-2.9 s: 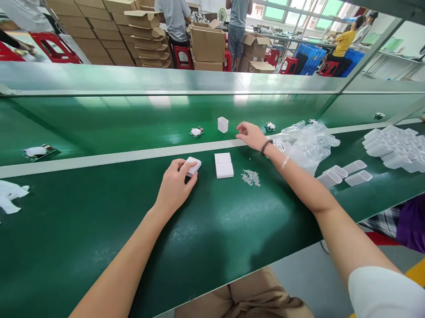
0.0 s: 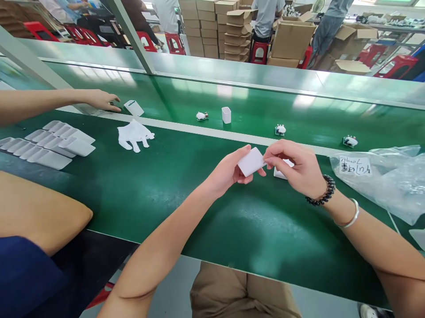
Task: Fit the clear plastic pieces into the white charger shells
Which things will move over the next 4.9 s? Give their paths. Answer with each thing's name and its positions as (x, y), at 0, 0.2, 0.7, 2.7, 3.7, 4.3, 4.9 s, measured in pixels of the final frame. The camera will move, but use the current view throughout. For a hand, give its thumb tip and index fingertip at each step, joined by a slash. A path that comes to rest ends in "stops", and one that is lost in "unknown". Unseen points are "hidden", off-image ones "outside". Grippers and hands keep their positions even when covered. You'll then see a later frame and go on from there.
white charger shell: (251, 162) (251, 162) (252, 165) (244, 160) (251, 170) (240, 181) (240, 181)
left hand: (251, 143)/(263, 162) (251, 145)/(262, 164) (256, 149)/(259, 165) (246, 153)/(246, 149) (261, 159)/(255, 167) (236, 127)/(198, 87) unknown
right hand: (270, 157)/(267, 163) (271, 158)/(265, 165) (265, 166)/(269, 170) (270, 125)/(268, 130) (268, 166)/(262, 169) (253, 187)/(253, 191) (251, 191)/(251, 192)

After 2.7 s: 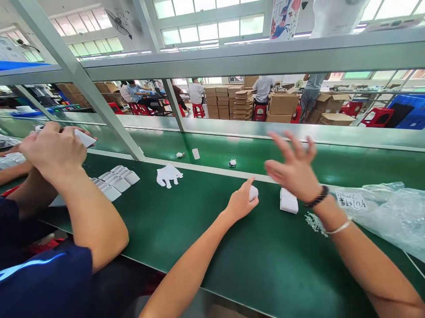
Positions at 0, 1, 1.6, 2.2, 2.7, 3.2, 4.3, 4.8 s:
white charger shell: (253, 193) (260, 201) (251, 212) (251, 212) (251, 212) (255, 207) (256, 216) (257, 215)
left hand: (254, 187)/(254, 184) (266, 191)/(262, 198) (247, 169)/(225, 148) (194, 146)/(186, 106) (218, 194)/(219, 192) (257, 215)/(255, 198) (257, 222)/(265, 208) (259, 222)/(268, 212)
right hand: (268, 167)/(268, 170) (273, 197)/(268, 201) (263, 217)/(263, 221) (261, 221)/(261, 223) (262, 218)/(262, 221) (266, 206)/(264, 210) (263, 214)/(264, 219) (259, 215)/(267, 224)

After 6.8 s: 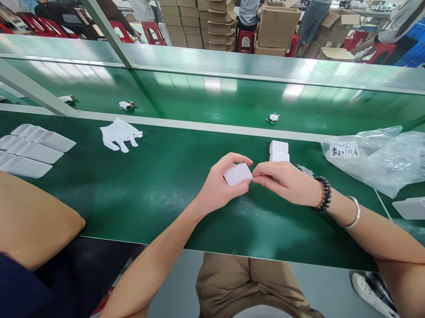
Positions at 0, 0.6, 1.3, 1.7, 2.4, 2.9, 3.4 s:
white charger shell: (238, 174) (240, 176) (242, 173) (279, 283) (246, 289) (247, 285) (253, 287)
left hand: (250, 183)/(251, 167) (249, 184)/(254, 169) (247, 180)/(247, 168) (269, 247)/(262, 215) (249, 241)/(257, 245) unknown
right hand: (254, 178)/(258, 186) (256, 181)/(262, 189) (248, 176)/(254, 182) (273, 254)/(271, 244) (243, 278)/(251, 263) (240, 269)/(251, 265) (237, 267)/(248, 265)

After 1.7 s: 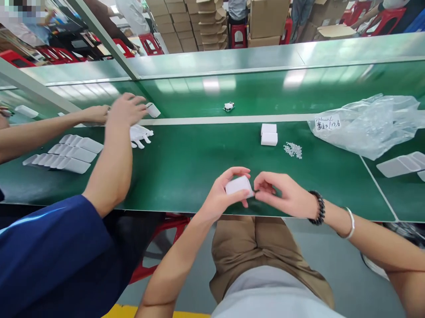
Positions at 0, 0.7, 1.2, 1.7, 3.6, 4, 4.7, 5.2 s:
white charger shell: (239, 187) (237, 224) (233, 213) (235, 210) (198, 101) stops
left hand: (252, 195)/(249, 178) (248, 211)/(256, 214) unknown
right hand: (256, 200)/(256, 196) (243, 234)/(249, 223) (240, 228)/(249, 225) (237, 225)/(246, 225) (244, 114)/(253, 110) (287, 127)/(286, 128) (295, 135)/(295, 135) (289, 140)/(292, 141)

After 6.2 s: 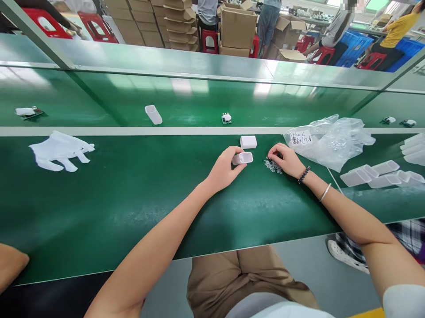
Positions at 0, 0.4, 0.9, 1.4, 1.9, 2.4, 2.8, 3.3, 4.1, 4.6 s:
white charger shell: (242, 158) (239, 153) (220, 149) (226, 151) (229, 150) (229, 148) (229, 148) (234, 150) stops
left hand: (244, 164)/(245, 156) (238, 152)/(236, 147) (222, 146)/(230, 148) (230, 149)/(230, 145) (231, 150)/(223, 141) (233, 150)/(224, 140) (236, 152)/(224, 140) (238, 153)/(230, 140) (235, 150)/(231, 143) (235, 152)/(233, 140)
right hand: (268, 154)/(269, 157) (268, 155)/(269, 158) (260, 157)/(260, 162) (236, 155)/(238, 158) (238, 155)/(240, 158) (241, 153)/(244, 156) (241, 153)/(244, 157) (241, 158)/(244, 157) (241, 158)/(245, 157) (244, 159)/(248, 160)

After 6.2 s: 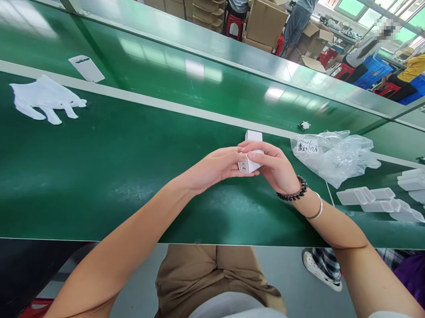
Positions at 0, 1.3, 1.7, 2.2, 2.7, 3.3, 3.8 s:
white charger shell: (250, 162) (247, 171) (244, 174) (245, 175) (243, 176) (247, 175) (249, 175)
left hand: (251, 155)/(263, 160) (250, 171)/(259, 168) (248, 169)/(256, 169) (249, 169)/(257, 160) (248, 169)/(257, 171) (251, 171)/(259, 169) (249, 173)/(260, 176)
right hand: (248, 155)/(245, 154) (246, 166)/(241, 168) (244, 167)/(237, 162) (240, 171)/(236, 175) (239, 172)/(238, 178) (243, 172)/(245, 177) (244, 173)/(247, 177)

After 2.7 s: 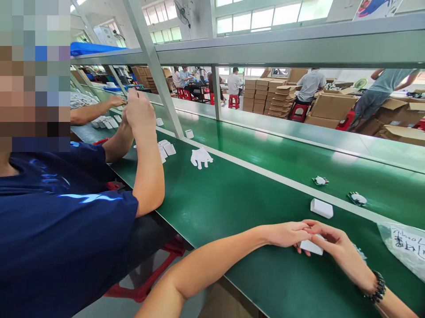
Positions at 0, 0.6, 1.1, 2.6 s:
white charger shell: (312, 245) (317, 244) (320, 246) (328, 282)
left hand: (318, 238)/(329, 246) (322, 242)/(332, 244) (321, 243)/(334, 252) (332, 276)/(335, 274)
right hand: (308, 236)/(306, 244) (313, 238)/(314, 245) (315, 240)/(317, 246) (323, 293)/(319, 271)

